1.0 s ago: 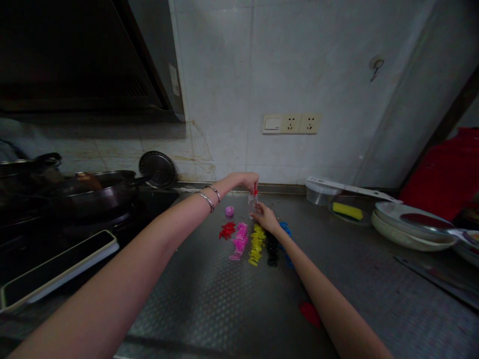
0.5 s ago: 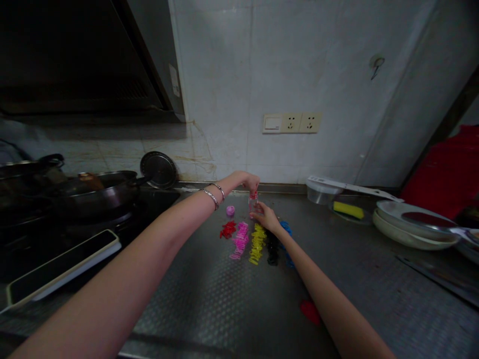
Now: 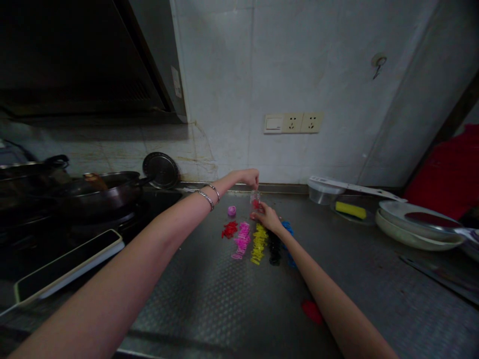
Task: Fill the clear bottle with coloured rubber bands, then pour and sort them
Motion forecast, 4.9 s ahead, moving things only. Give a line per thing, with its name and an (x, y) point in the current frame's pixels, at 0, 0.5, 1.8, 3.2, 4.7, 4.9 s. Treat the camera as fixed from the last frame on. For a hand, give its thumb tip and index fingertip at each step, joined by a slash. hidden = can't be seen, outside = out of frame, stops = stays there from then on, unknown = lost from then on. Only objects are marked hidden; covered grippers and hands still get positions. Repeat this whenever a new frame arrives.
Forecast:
bunch of red rubber bands: hidden hidden (230, 228) (255, 189) hidden hidden
left hand: (255, 189)/(256, 190) (237, 208)/(239, 209) (228, 230)/(231, 230) (254, 193)/(255, 192) (240, 208)/(243, 208) (230, 232)/(234, 226)

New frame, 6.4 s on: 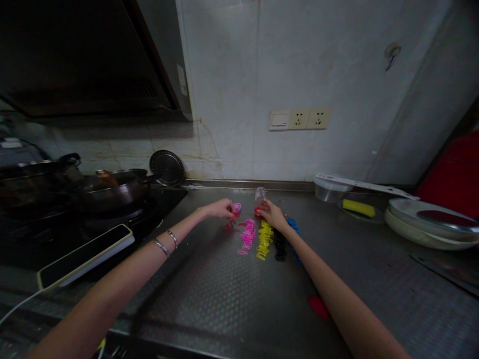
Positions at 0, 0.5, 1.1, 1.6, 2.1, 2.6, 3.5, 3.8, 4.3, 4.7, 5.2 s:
bunch of red rubber bands: (233, 216) (258, 185) (261, 190) (260, 194) (260, 190) (259, 209) hidden hidden hidden hidden hidden
left hand: (233, 217)/(233, 218) (254, 187)/(254, 189) (261, 192)/(262, 191) (261, 194)/(260, 196) (260, 187)/(261, 191) (258, 184)/(258, 188) (239, 221)/(241, 222) (232, 220)/(235, 222) (231, 225)/(233, 226) (228, 229)/(226, 229) (229, 229)/(230, 230)

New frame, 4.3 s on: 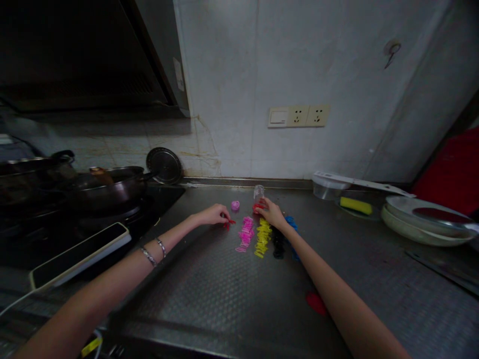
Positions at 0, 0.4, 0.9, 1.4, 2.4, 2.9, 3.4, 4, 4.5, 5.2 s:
bunch of red rubber bands: (228, 223) (227, 224) (229, 223) (229, 222) (237, 203) (259, 185) (257, 206) hidden hidden hidden
left hand: (229, 222)/(231, 224) (226, 227)/(224, 226) (228, 227)/(228, 228) (229, 223)/(233, 218) (238, 206)/(239, 206) (260, 187)/(260, 188) (260, 185)/(259, 187) (259, 202)/(259, 195) stops
right hand: (257, 210)/(258, 199) (256, 210)/(258, 199) (256, 210)/(258, 199) (256, 209)/(257, 199) (256, 209)/(258, 199) (257, 209)/(258, 198) (257, 209)/(259, 198) (257, 209)/(256, 197) (260, 207)/(262, 200) (242, 257)/(243, 238)

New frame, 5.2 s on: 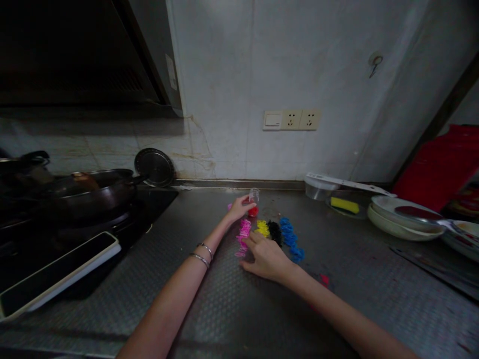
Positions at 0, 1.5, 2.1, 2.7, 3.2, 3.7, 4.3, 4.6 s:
bunch of pink rubber bands: (242, 250) (243, 239) (251, 197) (254, 191) (253, 194) (253, 196) (254, 210) hidden
left hand: (256, 205)/(256, 200) (256, 205)/(256, 199) (256, 206)/(257, 198) (256, 205)/(256, 199) (256, 206)/(256, 199) (256, 205)/(257, 199) (257, 205)/(258, 198) (250, 211)/(248, 209)
right hand: (243, 264)/(243, 243) (247, 241)/(249, 242) (254, 199)/(253, 198) (255, 190)/(254, 190) (255, 191)/(254, 192) (253, 187)/(256, 191) (253, 202)/(252, 200) (253, 203)/(254, 201)

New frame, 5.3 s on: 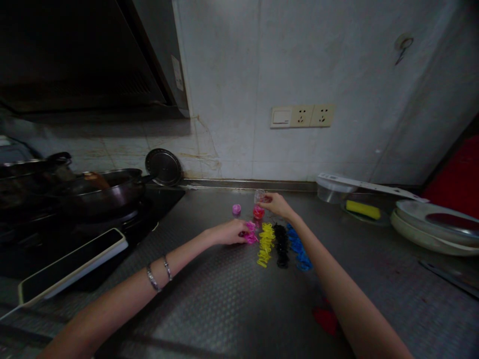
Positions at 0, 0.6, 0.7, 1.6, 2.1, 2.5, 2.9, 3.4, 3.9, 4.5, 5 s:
bunch of pink rubber bands: (249, 233) (249, 228) (248, 223) (258, 188) (261, 190) (261, 193) (259, 195) (258, 209) stops
left hand: (251, 242)/(247, 242) (247, 233)/(245, 235) (247, 226)/(246, 227) (257, 190)/(256, 191) (261, 191)/(261, 191) (259, 193)/(260, 193) (257, 195)/(258, 198) (258, 189)/(260, 191) (241, 203)/(242, 206) (240, 217)/(241, 219) (243, 216)/(244, 218)

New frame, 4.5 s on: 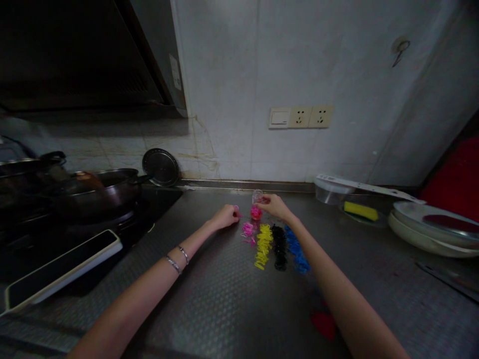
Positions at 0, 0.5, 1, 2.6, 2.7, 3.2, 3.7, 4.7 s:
bunch of pink rubber bands: (249, 230) (249, 230) (249, 231) (249, 232) (249, 232) (249, 229) (253, 217) (259, 193)
left hand: (238, 218)/(239, 220) (240, 217)/(241, 219) (247, 225)/(248, 227) (253, 242)/(249, 232) (251, 241)/(248, 233) (249, 234)/(247, 233) unknown

